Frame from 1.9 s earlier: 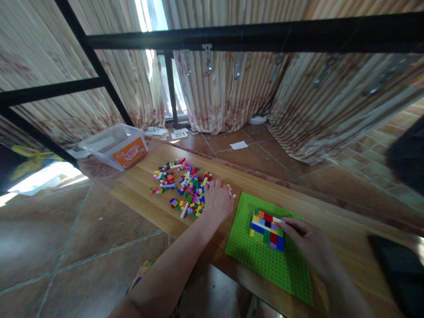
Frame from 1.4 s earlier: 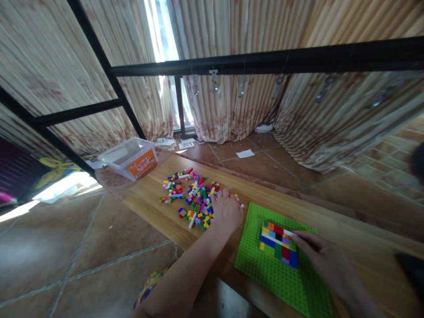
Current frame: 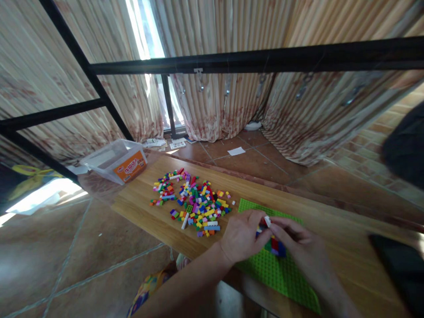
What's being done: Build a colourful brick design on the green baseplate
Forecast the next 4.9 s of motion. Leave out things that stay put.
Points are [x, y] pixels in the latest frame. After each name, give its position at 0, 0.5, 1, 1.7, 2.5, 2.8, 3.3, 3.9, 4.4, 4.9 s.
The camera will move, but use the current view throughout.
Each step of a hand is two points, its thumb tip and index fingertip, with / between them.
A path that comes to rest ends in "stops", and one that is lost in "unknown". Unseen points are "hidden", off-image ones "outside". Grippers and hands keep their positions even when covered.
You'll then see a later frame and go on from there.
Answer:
white brick: [268, 221] [287, 221] [278, 229] stops
left hand: [272, 232]/[267, 222] [264, 226]/[265, 216] [258, 223]/[265, 215] [266, 234]/[275, 226] [265, 235]/[275, 226] [268, 239]/[276, 228] [263, 230]/[267, 219] [181, 173]/[182, 171] [184, 183]/[191, 184] [203, 193]/[205, 188]
right hand: [272, 226]/[268, 221] [289, 226]/[284, 223] [282, 230]/[279, 232] [279, 228]/[280, 225] [280, 223]/[278, 226] [281, 226]/[279, 226] [282, 227]/[281, 227] [284, 227]/[283, 230] [284, 229]/[282, 231] [282, 227]/[278, 229]

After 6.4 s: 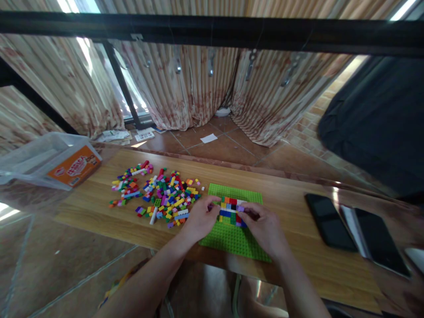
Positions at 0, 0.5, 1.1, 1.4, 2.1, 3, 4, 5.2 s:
small lilac brick: [240, 208] [239, 207] [238, 208] [238, 208] hidden [261, 200] [202, 219] [192, 210]
left hand: [217, 206]/[222, 201] [229, 214]/[235, 210] [231, 217]/[237, 210] [231, 218]/[239, 212] [229, 206]/[234, 208] [219, 199]/[221, 197] [167, 189]/[174, 188] [179, 200]/[184, 197]
right hand: [240, 211]/[238, 208] [240, 210]/[238, 204] [242, 204]/[243, 199] [241, 204]/[242, 200] [260, 196]/[256, 193] [259, 204]/[259, 199] [202, 220]/[200, 217] [199, 204]/[196, 203]

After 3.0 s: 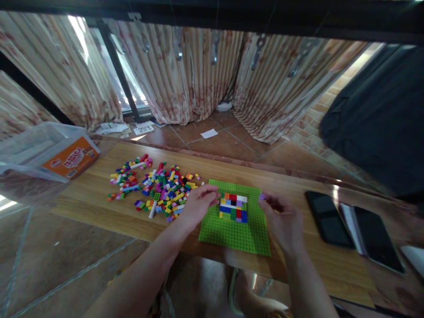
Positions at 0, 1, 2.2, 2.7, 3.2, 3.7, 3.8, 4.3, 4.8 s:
small lilac brick: [262, 196] [202, 213] [192, 204] stops
narrow yellow brick: hidden hidden hidden hidden hidden [208, 196] [213, 199] [238, 209] [236, 204]
left hand: [219, 194]/[222, 192] [167, 183]/[174, 182] [178, 194]/[184, 192] [192, 191]/[194, 186] [187, 190]/[190, 188] [205, 199]/[208, 200] [210, 200]/[214, 201] [234, 207]/[236, 209] [231, 208]/[233, 209]
right hand: [260, 200]/[260, 195] [202, 215]/[199, 211] [199, 199]/[196, 198] [203, 199]/[201, 198] [205, 199]/[201, 198] [210, 199]/[207, 194] [216, 202]/[213, 199] [239, 212]/[238, 212] [236, 210]/[237, 212]

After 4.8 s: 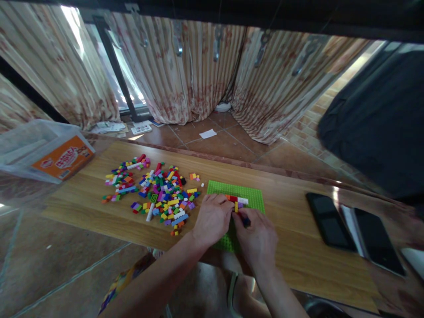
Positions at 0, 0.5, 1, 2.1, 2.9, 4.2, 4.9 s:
left hand: [232, 210]/[234, 211] [234, 210]/[233, 212] [231, 211]/[233, 213] [189, 189]/[191, 189] [233, 209]/[234, 206] [230, 208]/[232, 211] [228, 209]/[231, 210]
right hand: [237, 213]/[238, 214] [240, 209]/[235, 205] [238, 210]/[235, 207] [258, 203]/[253, 202] [233, 214]/[233, 202] [237, 207]/[234, 203] [245, 206]/[240, 200]

